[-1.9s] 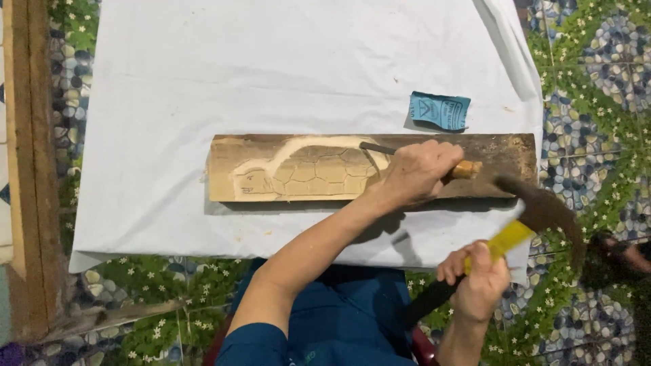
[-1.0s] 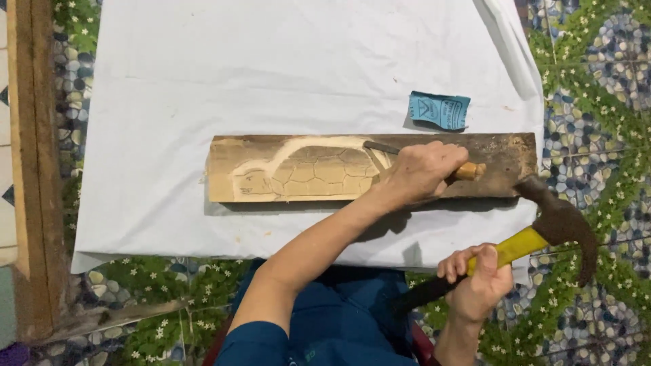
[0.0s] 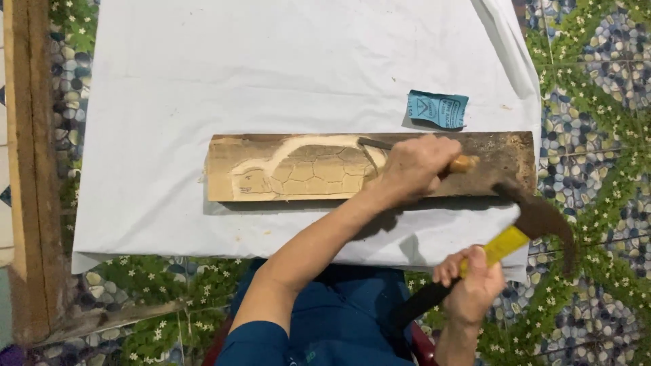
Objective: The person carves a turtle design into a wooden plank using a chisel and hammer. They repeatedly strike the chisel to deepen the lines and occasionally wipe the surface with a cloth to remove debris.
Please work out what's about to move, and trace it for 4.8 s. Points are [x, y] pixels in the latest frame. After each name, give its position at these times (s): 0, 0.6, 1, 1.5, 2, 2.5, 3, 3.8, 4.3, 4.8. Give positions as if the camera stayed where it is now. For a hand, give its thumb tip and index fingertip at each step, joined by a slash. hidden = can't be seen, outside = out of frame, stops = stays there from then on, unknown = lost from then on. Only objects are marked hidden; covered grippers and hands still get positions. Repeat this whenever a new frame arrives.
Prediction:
claw hammer with yellow and black handle: [498, 248] [478, 244] [478, 240] [498, 247] [468, 233] [481, 240] [503, 254] [505, 255] [459, 240] [478, 254]
chisel with wooden handle: [418, 154] [414, 153] [411, 153] [420, 159] [399, 146] [410, 154] [429, 167] [417, 158] [400, 147] [405, 145]
left hand: [448, 155]/[445, 161] [439, 157]/[441, 159] [437, 157]/[441, 156] [448, 163]/[450, 162] [423, 149]/[429, 146] [434, 157]/[441, 153] [451, 174]/[456, 173] [447, 165]/[447, 162] [426, 149]/[432, 149] [440, 150]/[439, 147]
right hand: [475, 248]/[466, 256] [457, 247]/[449, 257] [458, 243]/[449, 251] [476, 246]/[467, 254] [450, 240]/[443, 242] [461, 242]/[452, 250] [482, 254]/[470, 263] [478, 251]/[469, 262] [440, 248]/[434, 254] [455, 260]/[448, 259]

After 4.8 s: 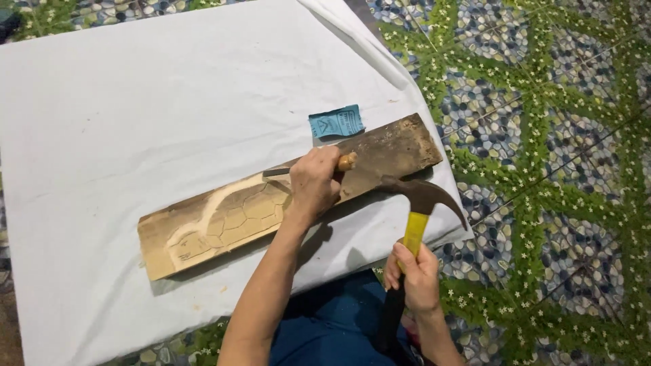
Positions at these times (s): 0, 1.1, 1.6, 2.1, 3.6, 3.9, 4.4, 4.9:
claw hammer with yellow and black handle: [414, 235] [429, 230] [424, 245] [427, 246] [421, 237] [404, 229] [403, 227] [402, 217]
chisel with wooden handle: [310, 167] [346, 206] [331, 189] [331, 180] [329, 179] [325, 178] [320, 176] [306, 171]
left hand: [341, 160]/[338, 158] [374, 215]/[375, 209] [357, 192]/[354, 194] [350, 179]/[355, 177] [349, 176]/[355, 175] [348, 175]/[348, 175] [349, 164]/[343, 172] [327, 161]/[331, 163]
right hand: [398, 249]/[392, 250] [416, 234]/[410, 237] [405, 247]/[401, 252] [406, 246]/[404, 253] [402, 237]/[397, 251] [386, 235]/[384, 241] [390, 233]/[386, 236] [390, 223]/[387, 228]

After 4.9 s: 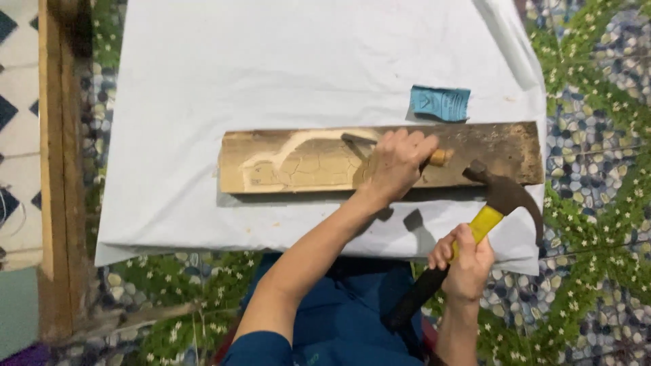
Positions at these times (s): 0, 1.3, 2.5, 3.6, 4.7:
claw hammer with yellow and black handle: [479, 227] [470, 219] [465, 223] [456, 223] [506, 242]
chisel with wooden handle: [397, 147] outside outside [383, 151] [419, 144]
left hand: [423, 144]/[426, 147] outside outside [425, 164]/[420, 141] [454, 153]/[446, 148]
right hand: [463, 228]/[458, 233] [448, 227]/[443, 226] [445, 227]/[442, 228] [441, 229]/[436, 228] [484, 237]/[478, 242]

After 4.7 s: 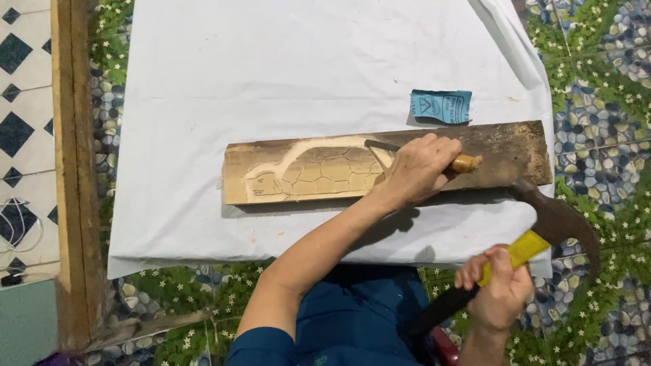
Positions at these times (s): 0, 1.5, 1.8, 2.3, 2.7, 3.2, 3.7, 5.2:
claw hammer with yellow and black handle: [519, 253] [480, 219] [502, 225] [478, 218] [512, 243] [505, 246] [498, 242] [488, 256]
chisel with wooden handle: [423, 155] [406, 142] [410, 144] [383, 133] [440, 168] [430, 165] stops
left hand: [459, 163]/[450, 158] [435, 148]/[437, 140] [434, 150]/[439, 141] [404, 136]/[411, 126] [477, 184]/[469, 176] [468, 179]/[462, 169] [468, 168]/[452, 169] [462, 172]/[459, 170]
right hand: [496, 248]/[489, 254] [462, 224]/[456, 227] [480, 221]/[474, 229] [458, 222]/[453, 226] [493, 242]/[487, 248] [487, 248]/[478, 250] [481, 244]/[473, 248] [471, 256]/[463, 261]

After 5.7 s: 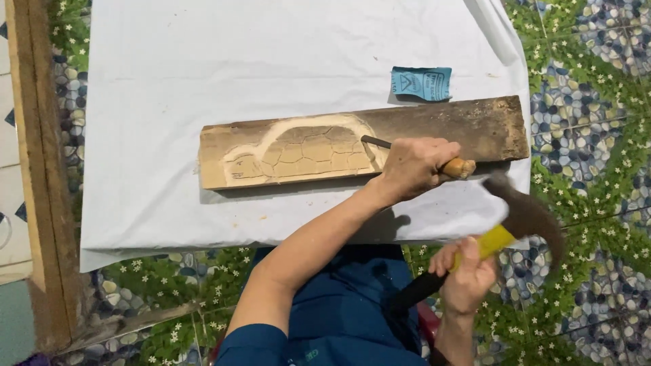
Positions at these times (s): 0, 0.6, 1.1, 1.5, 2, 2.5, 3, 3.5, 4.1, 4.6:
claw hammer with yellow and black handle: [488, 244] [494, 243] [462, 232] [480, 244] [491, 246] [468, 237] [494, 247] [470, 238] [485, 245] [513, 217]
chisel with wooden handle: [419, 155] [416, 153] [402, 142] [418, 156] [414, 149] [407, 148] [413, 151] [410, 151] [408, 151] [386, 135]
left hand: [457, 161]/[448, 161] [470, 163]/[444, 164] [455, 152]/[428, 155] [473, 171]/[447, 170] [463, 158]/[443, 157] [463, 157]/[439, 159] [464, 158]/[445, 159] [465, 166]/[443, 162] [458, 162]/[440, 161] [447, 153]/[416, 148]
right hand: [465, 239]/[457, 247] [473, 238]/[467, 243] [445, 234]/[439, 237] [459, 242]/[451, 250] [471, 241]/[461, 253] [452, 236]/[446, 241] [470, 241]/[460, 249] [452, 236]/[445, 247] [466, 238]/[454, 249] [500, 218]/[489, 218]

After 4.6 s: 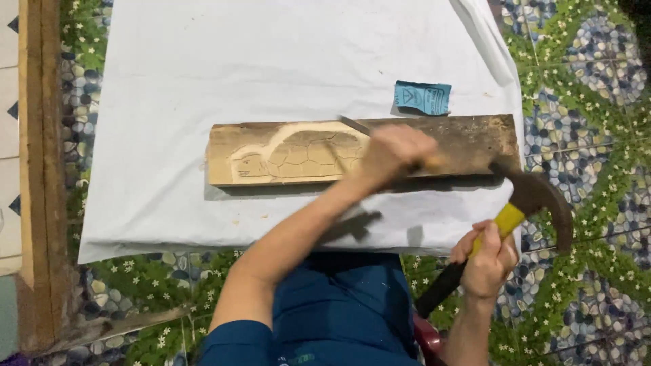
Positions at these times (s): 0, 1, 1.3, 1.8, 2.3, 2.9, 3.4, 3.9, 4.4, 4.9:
claw hammer with yellow and black handle: [503, 225] [390, 64] [385, 68] stops
chisel with wooden handle: [392, 142] [266, 116] stops
blue piece of sandpaper: [422, 98] [422, 98] [415, 100] [349, 113] [351, 116] [378, 120] [375, 122] [377, 125] [388, 139] [382, 132]
left hand: [446, 163]/[415, 157] [304, 116]/[291, 102] [304, 120]/[292, 102] [318, 135]/[313, 134] stops
right hand: [489, 227]/[479, 226] [386, 79]/[386, 62] [419, 128]/[422, 103] [359, 139]/[351, 140] [363, 142]/[356, 145] [379, 147]/[379, 153] [385, 147]/[377, 151] [388, 150]/[376, 155] [396, 161]/[387, 166] [390, 156]/[380, 159]

